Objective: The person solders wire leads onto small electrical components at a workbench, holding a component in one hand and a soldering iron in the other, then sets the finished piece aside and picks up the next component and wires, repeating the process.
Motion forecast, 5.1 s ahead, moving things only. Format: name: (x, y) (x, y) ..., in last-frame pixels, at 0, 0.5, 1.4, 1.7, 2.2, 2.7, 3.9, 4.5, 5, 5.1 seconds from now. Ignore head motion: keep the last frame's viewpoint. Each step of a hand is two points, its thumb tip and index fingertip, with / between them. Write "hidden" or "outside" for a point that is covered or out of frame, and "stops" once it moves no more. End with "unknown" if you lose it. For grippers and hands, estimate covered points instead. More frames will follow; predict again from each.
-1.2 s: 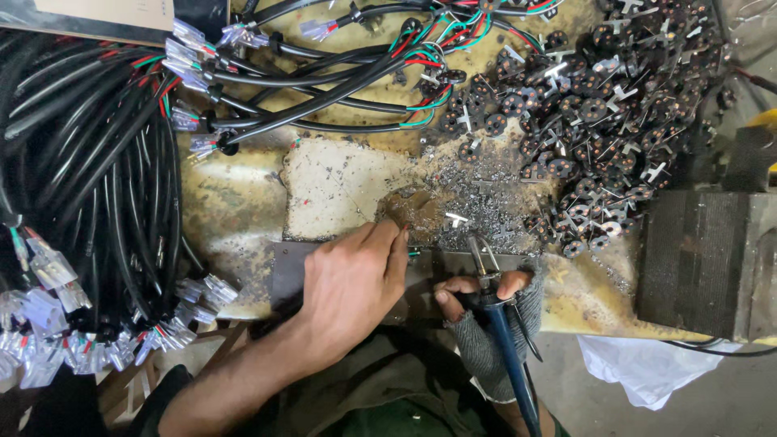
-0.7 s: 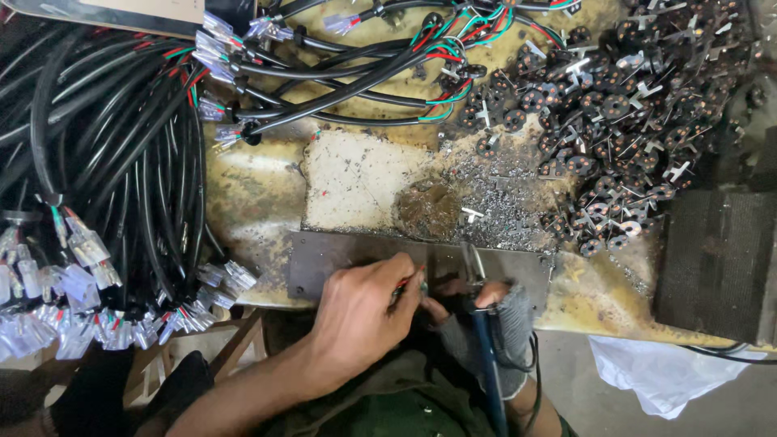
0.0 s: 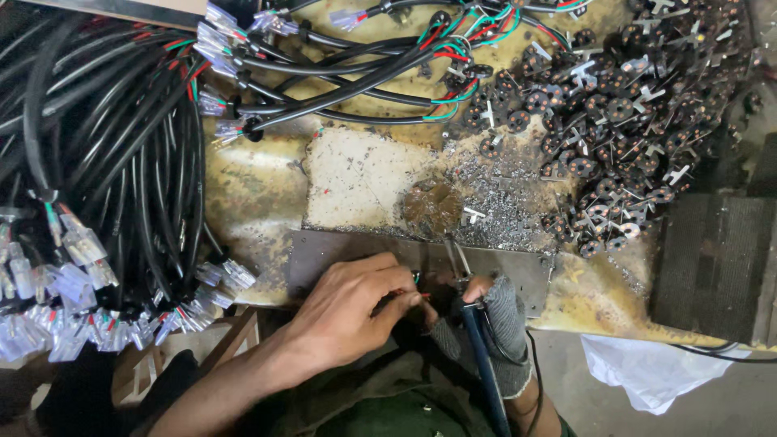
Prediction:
blue-handled soldering iron: (475, 333) (476, 337) (467, 367) (480, 371) (481, 359) (483, 362) (529, 273) (542, 244) (527, 286) (529, 291)
left hand: (411, 299)/(407, 294) (408, 288)/(403, 279) (403, 285)/(389, 278) (403, 288)/(390, 279) (404, 286)/(391, 278) (403, 287)/(390, 280) stops
right hand: (460, 301)/(459, 302) (454, 301)/(469, 281) (449, 327)/(462, 324) (464, 330)/(469, 331) (456, 332)/(467, 323) (454, 333)/(463, 326) (520, 243)/(518, 236) (544, 200)/(541, 205) (500, 259)/(517, 247) (482, 272)/(510, 250)

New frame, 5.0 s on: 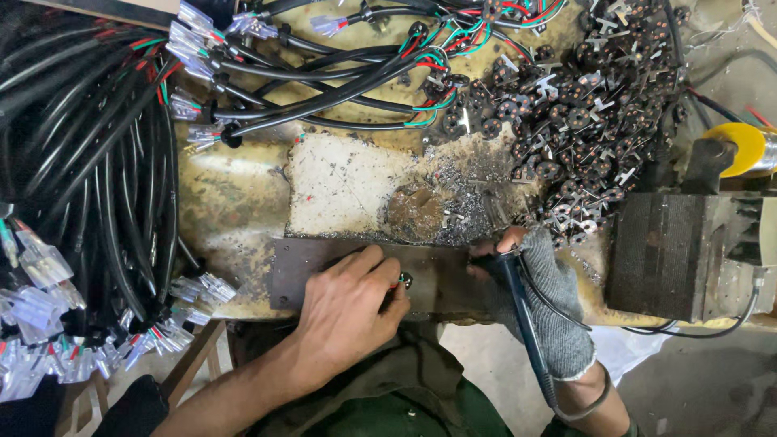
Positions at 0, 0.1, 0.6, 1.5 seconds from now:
blue-handled soldering iron: (515, 282) (519, 286) (495, 318) (499, 314)
right hand: (488, 258)/(504, 246) (474, 271)/(500, 249) (497, 289)/(496, 287) (532, 274)/(500, 279)

